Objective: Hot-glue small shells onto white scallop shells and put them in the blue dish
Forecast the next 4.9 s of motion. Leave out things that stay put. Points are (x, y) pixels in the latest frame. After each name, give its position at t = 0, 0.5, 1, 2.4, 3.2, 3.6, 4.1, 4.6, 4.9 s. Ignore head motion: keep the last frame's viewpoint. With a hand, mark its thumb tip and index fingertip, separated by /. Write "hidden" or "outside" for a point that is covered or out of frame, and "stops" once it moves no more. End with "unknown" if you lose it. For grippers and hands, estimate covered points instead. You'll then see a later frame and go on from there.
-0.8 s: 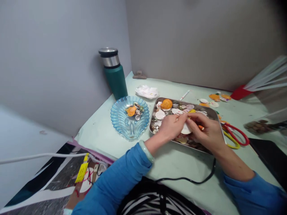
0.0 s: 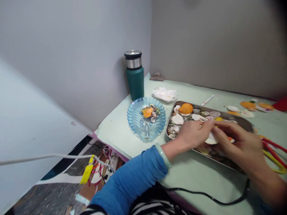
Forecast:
white scallop shell ornament with red detail: (211, 137) (210, 135) (210, 135) (211, 135) (213, 133) (216, 131) (214, 128) (212, 128) (211, 127)
left hand: (213, 120)/(209, 134) (214, 120)/(211, 132) (212, 120)/(208, 131) (214, 121)/(210, 132) (214, 117)/(210, 133) (227, 122)/(218, 131) (223, 121)/(217, 129) (219, 121)/(216, 131) (212, 113)/(218, 136)
right hand: (213, 130)/(210, 124) (217, 129)/(211, 125) (218, 129)/(212, 125) (218, 129)/(212, 125) (222, 128)/(218, 121) (228, 127)/(222, 121) (226, 125)/(222, 119) (223, 126)/(219, 120) (222, 126)/(217, 119)

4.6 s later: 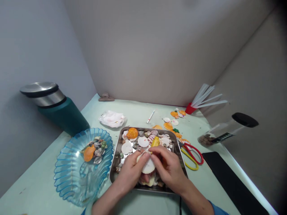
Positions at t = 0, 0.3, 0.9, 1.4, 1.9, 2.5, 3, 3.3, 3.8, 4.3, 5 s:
left hand: (150, 153)/(152, 161) (144, 147)/(153, 168) (146, 151)/(150, 169) (147, 152)/(150, 161) (147, 153)/(150, 165) (143, 149)/(149, 166) (147, 152)/(148, 158) (150, 153)/(152, 159) (156, 158)/(153, 164) (154, 152)/(154, 158) (147, 150)/(148, 158)
right hand: (154, 158)/(149, 153) (153, 159)/(147, 154) (151, 161)/(146, 156) (152, 159)/(148, 153) (151, 159)/(147, 154) (151, 157)/(146, 152) (152, 156)/(148, 151) (154, 155)/(149, 151) (158, 155)/(152, 152) (155, 152)/(150, 148) (151, 152)/(147, 149)

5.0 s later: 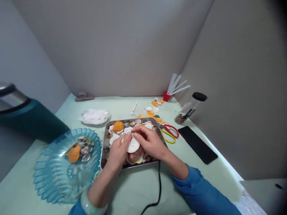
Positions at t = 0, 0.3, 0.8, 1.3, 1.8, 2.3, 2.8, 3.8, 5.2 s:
white scallop shell ornament with red detail: (132, 144) (129, 141) (127, 141) (126, 144) (126, 143) (125, 143) (126, 146) (126, 142) (124, 142)
left hand: (131, 134)/(133, 142) (128, 132)/(132, 141) (124, 130)/(128, 143) (124, 130)/(128, 143) (123, 131)/(128, 143) (123, 129)/(130, 141) (124, 132)/(130, 144) (127, 133)/(130, 139) (127, 135)/(128, 141)
right hand: (134, 135)/(131, 134) (132, 133)/(130, 132) (129, 133)/(126, 132) (127, 136)/(126, 137) (127, 135)/(125, 135) (128, 138)/(124, 138) (128, 139)/(125, 140) (130, 134)/(126, 133) (130, 136)/(127, 135)

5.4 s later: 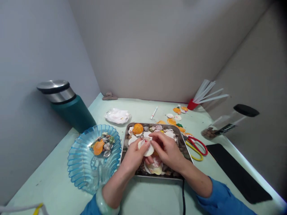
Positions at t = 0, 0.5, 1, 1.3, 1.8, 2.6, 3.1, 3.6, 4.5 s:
right hand: (153, 142)/(150, 139) (155, 140)/(150, 138) (156, 139)/(153, 138) (159, 137)/(156, 138) (155, 139)/(151, 140) (156, 140)/(153, 137) (156, 140)/(155, 139) (156, 141)/(154, 140) (157, 138)/(152, 139)

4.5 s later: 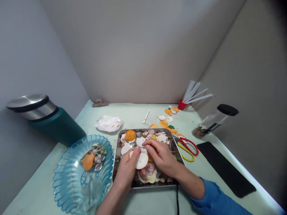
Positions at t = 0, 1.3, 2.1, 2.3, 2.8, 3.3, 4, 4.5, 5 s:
white scallop shell ornament with red detail: (140, 158) (135, 150) (137, 152) (137, 153) (133, 150) stops
yellow hot glue gun: (151, 148) (161, 150) (155, 156) (154, 157) (154, 157) (153, 160) (155, 157) (155, 159) (154, 161)
left hand: (141, 147)/(143, 155) (139, 147)/(140, 153) (142, 148)/(142, 155) (141, 149)/(142, 155) (138, 147)/(137, 153) (139, 148)/(139, 152) (138, 147)/(137, 152) (139, 147)/(138, 152) (141, 148)/(139, 155)
right hand: (148, 147)/(143, 147) (154, 159)/(153, 154) (152, 162)/(154, 165) (152, 161)/(153, 164) (152, 162)/(152, 162) (153, 165)/(149, 164) (153, 163)/(151, 160) (154, 164)/(151, 162) (154, 167)/(150, 164)

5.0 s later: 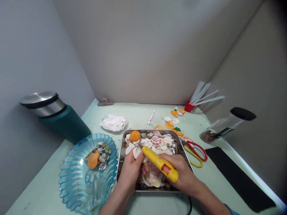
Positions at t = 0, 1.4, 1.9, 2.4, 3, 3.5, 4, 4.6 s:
yellow hot glue gun: (161, 164) (162, 161) (162, 162) (161, 163) (161, 164) (163, 163) (167, 158) (163, 157)
right hand: (160, 170)/(156, 167) (160, 165)/(159, 165) (160, 165)/(157, 164) (160, 167)/(157, 166) (160, 168)/(157, 166) (161, 168)/(158, 165) (166, 162)/(162, 159) (168, 158)/(166, 151)

